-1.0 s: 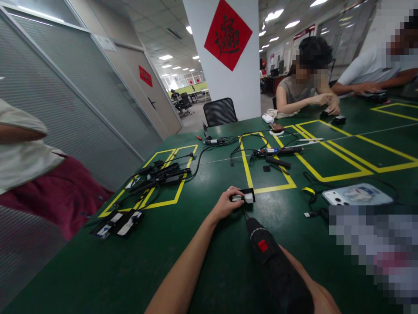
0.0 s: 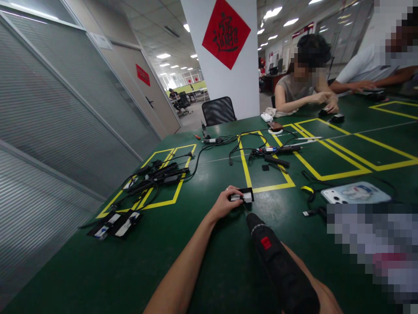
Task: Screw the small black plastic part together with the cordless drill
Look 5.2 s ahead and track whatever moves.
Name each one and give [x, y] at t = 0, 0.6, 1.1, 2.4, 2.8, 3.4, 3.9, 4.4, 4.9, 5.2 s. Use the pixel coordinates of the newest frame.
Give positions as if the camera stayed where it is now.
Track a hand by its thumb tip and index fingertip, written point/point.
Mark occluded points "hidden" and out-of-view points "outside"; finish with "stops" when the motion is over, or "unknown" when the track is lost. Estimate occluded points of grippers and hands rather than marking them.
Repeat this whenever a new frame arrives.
right hand: [287, 293]/[279, 246] [285, 295]/[278, 246] [287, 294]/[279, 248] [285, 293]/[277, 244] [285, 295]/[278, 242] [287, 294]/[279, 243] [286, 290]/[278, 243] [286, 297]/[278, 242] [284, 291]/[277, 243] [292, 303]/[279, 243]

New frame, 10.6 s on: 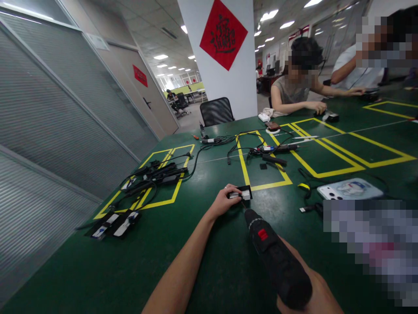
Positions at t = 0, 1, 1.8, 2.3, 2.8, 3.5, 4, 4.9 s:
black cordless drill: [273, 254] [273, 254] [273, 254] [273, 253] [272, 255] [271, 255] [270, 253] [260, 257]
right hand: [288, 297]/[274, 238] [288, 296]/[274, 237] [288, 295]/[274, 237] [287, 293]/[275, 237] [287, 294]/[275, 237] [290, 298]/[274, 237] [282, 294]/[273, 236] [289, 283]/[264, 243]

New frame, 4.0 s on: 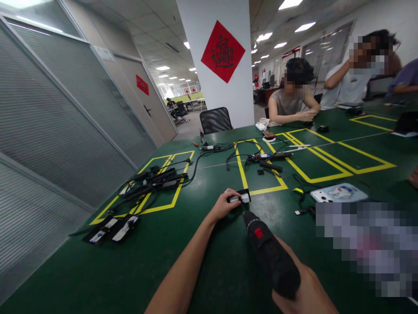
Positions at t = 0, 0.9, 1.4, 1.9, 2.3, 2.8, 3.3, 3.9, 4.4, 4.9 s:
black cordless drill: [268, 249] [258, 256] [264, 259] stops
left hand: [240, 202]/[242, 197] [240, 203]/[242, 198] [240, 203]/[242, 198] [240, 203]/[242, 198] [240, 203]/[242, 197] [240, 200]/[241, 197] [242, 198]/[243, 193] [242, 203]/[246, 193] [245, 204]/[247, 193] [249, 208]/[249, 192]
right hand: [279, 286]/[271, 234] [286, 280]/[263, 242] unknown

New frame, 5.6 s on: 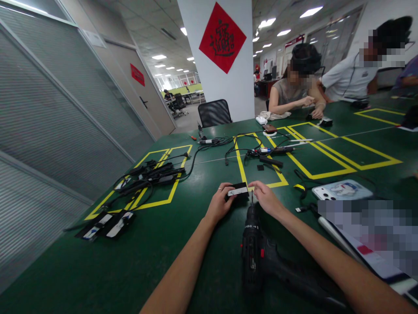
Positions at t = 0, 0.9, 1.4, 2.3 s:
small black plastic housing: [237, 191] [238, 194] [128, 236] [103, 290]
flat white insert: [242, 190] [259, 185] [264, 187] [261, 194]
left hand: [235, 195]/[238, 190] [238, 202]/[238, 191] [142, 239]/[127, 235] [190, 230]/[181, 208]
right hand: [256, 190]/[249, 186] [266, 184]/[266, 183] [277, 180]/[273, 186] [274, 180]/[270, 189]

